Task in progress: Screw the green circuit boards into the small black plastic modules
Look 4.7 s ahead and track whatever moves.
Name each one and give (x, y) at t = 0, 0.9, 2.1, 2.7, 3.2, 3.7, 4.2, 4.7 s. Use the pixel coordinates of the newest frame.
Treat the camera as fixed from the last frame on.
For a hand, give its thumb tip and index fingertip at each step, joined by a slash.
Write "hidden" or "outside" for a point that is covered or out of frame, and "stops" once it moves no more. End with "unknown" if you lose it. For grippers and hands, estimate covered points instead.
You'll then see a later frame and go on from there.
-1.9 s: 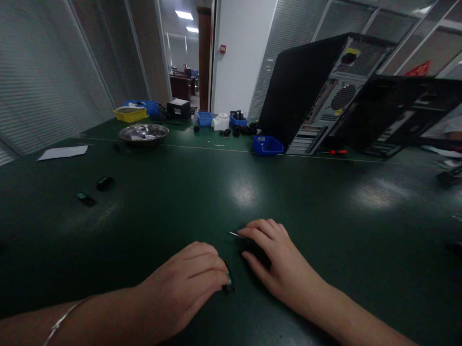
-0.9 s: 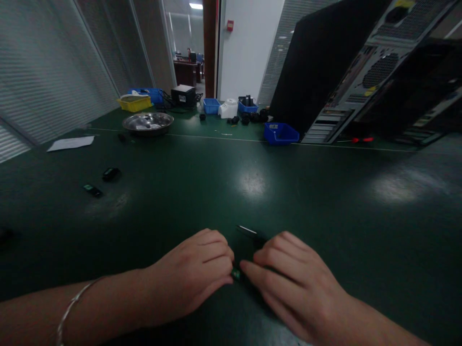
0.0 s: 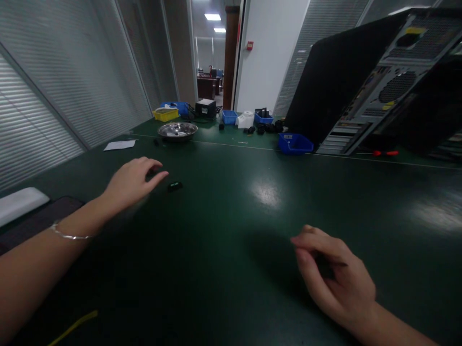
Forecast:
dark green screwdriver: (323, 263) (280, 252) (295, 233) (284, 234) (284, 233) (285, 234) (282, 235) (283, 229)
small black plastic module: (165, 189) (221, 210) (244, 240) (242, 237) stops
left hand: (167, 175)/(161, 169) (216, 217)/(221, 208) (248, 246)/(252, 241) (245, 240)/(248, 238) (244, 236)/(247, 235) (244, 235)/(247, 233) (245, 238)/(249, 237) (242, 240)/(250, 238)
right hand: (295, 249)/(288, 242) (262, 248)/(256, 252) (283, 233)/(282, 233) (275, 240)/(256, 232) (274, 239)/(259, 234) (271, 237)/(258, 237) (269, 242)/(257, 237) (272, 238)/(257, 234)

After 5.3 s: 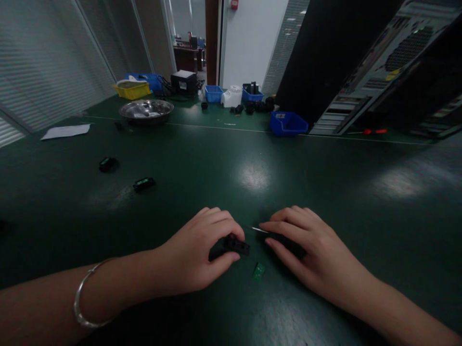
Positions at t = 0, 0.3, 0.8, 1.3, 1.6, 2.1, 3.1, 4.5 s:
dark green screwdriver: (286, 241) (268, 240) (268, 240) (268, 240) (268, 240) (268, 240) (268, 240) (286, 252)
small black plastic module: (237, 246) (235, 247) (236, 260) (239, 263) (241, 265) (244, 268) (243, 263) (238, 268)
small green circuit board: (258, 270) (261, 267) (265, 261) (261, 276) (264, 268) (261, 259) (250, 269) (246, 264)
left hand: (234, 255)/(243, 247) (234, 255)/(244, 247) (240, 259)/(257, 242) (260, 284)/(256, 294) (258, 278)/(255, 293) (248, 277)/(248, 258) (251, 292)/(249, 262) (239, 289)/(262, 254)
right hand: (271, 239)/(260, 232) (265, 286)/(254, 282) (273, 262)/(264, 265) (258, 281)/(262, 283) (260, 278)/(263, 274) (266, 269)/(256, 258) (258, 281)/(253, 286) (271, 244)/(262, 245)

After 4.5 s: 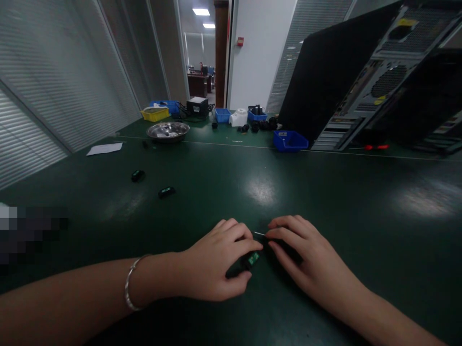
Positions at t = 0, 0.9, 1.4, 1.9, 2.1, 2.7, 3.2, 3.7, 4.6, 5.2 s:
dark green screwdriver: (286, 247) (287, 249) (286, 245) (283, 257) (281, 259) (277, 256) (277, 256) (277, 257) (283, 241) (283, 240)
small black plastic module: (247, 261) (248, 261) (247, 247) (236, 239) (236, 240) (236, 241) (236, 241) (237, 242) (239, 245) (240, 243)
small green circuit board: (253, 259) (254, 257) (249, 245) (239, 239) (239, 240) (239, 240) stops
left hand: (248, 279)/(266, 251) (249, 279)/(265, 250) (242, 256)/(259, 244) (239, 247)/(249, 241) (237, 247)/(247, 242) (239, 249)/(247, 244) (246, 251)/(248, 244) (247, 255)/(248, 245) (240, 252)/(245, 241) (241, 254)/(248, 240)
right hand: (274, 242)/(267, 243) (275, 243)/(265, 242) (276, 242)/(263, 235) (273, 253)/(255, 249) (272, 254)/(256, 252) (272, 256)/(253, 247) (271, 256)/(251, 246) (270, 258)/(251, 248) (277, 244)/(264, 234) (272, 247)/(260, 235)

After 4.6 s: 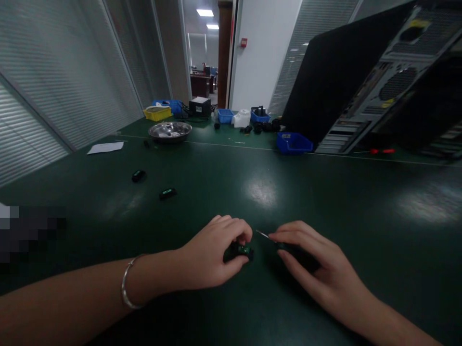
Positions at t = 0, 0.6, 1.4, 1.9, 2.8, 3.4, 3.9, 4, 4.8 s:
dark green screwdriver: (292, 252) (293, 253) (292, 257) (291, 264) (294, 264) (297, 253) (297, 253) (296, 258) (299, 271)
small black plastic module: (243, 252) (244, 251) (246, 260) (245, 254) (245, 253) (248, 249) (254, 253) (254, 252) (246, 249)
small green circuit board: (244, 250) (245, 250) (248, 261) (247, 253) (247, 253) (250, 249) (255, 251) (255, 251) (249, 250)
left hand: (244, 260)/(249, 249) (245, 262)/(252, 247) (247, 291)/(265, 255) (251, 268)/(251, 257) (251, 266)/(250, 258) (243, 260)/(260, 247) (252, 275)/(246, 253) (254, 277)/(254, 247) (245, 256)/(247, 251)
right hand: (284, 253)/(270, 242) (279, 257)/(266, 243) (283, 258)/(267, 253) (286, 266)/(269, 267) (285, 264)/(268, 263) (286, 255)/(273, 250) (286, 256)/(274, 252) (286, 262)/(272, 259) (288, 267)/(272, 270)

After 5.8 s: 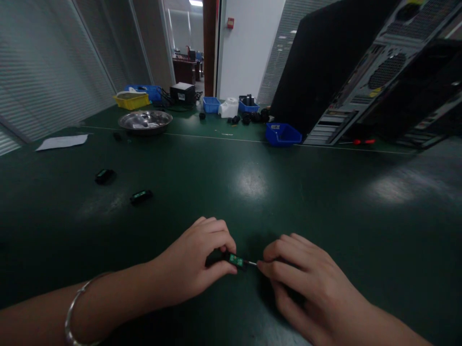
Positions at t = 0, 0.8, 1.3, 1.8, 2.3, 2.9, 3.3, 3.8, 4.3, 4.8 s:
dark green screwdriver: (290, 286) (286, 287) (280, 286) (287, 263) (287, 256) (291, 269) stops
small black plastic module: (233, 259) (228, 258) (230, 258) (241, 265) (241, 265) (241, 265) (241, 265) (241, 265) (233, 288) (239, 289)
small green circuit board: (236, 260) (232, 258) (227, 257) (210, 251) (192, 245) (251, 280) (261, 299) (270, 286) (267, 270) (246, 298)
left hand: (235, 269)/(233, 263) (236, 267)/(233, 262) (235, 265)/(234, 262) (237, 306)/(250, 246) (186, 258)/(196, 255) (244, 274)/(251, 282) (252, 288)/(259, 300) (257, 318)/(264, 272) (237, 335)/(259, 294) (252, 339)/(242, 279)
right hand: (276, 277)/(262, 284) (272, 282)/(248, 282) (268, 286)/(243, 280) (277, 260)/(260, 255) (276, 250)/(259, 247) (283, 274)/(267, 273) (265, 301)/(263, 308) (276, 298)/(275, 305) (275, 279)/(272, 282) (256, 309)/(240, 312)

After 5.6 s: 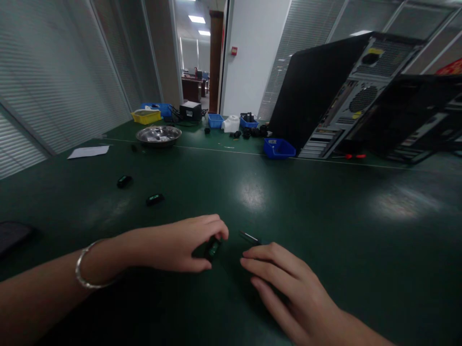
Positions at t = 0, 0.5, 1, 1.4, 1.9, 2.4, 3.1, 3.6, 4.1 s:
small black plastic module: (212, 249) (158, 228) (114, 211) (114, 211) (114, 211) (114, 211) (114, 211) (121, 215) (129, 220)
small green circuit board: (214, 248) hidden hidden hidden hidden hidden (209, 295) (222, 273) (226, 272)
left hand: (206, 270)/(226, 250) (129, 202)/(150, 209) unknown
right hand: (259, 284)/(237, 267) (265, 272)/(246, 267) (269, 255)/(254, 250) (268, 252)/(254, 250) (266, 262)/(250, 260) (264, 268)/(248, 267) (211, 314)/(208, 282) (221, 287)/(213, 272) (228, 279)/(213, 269)

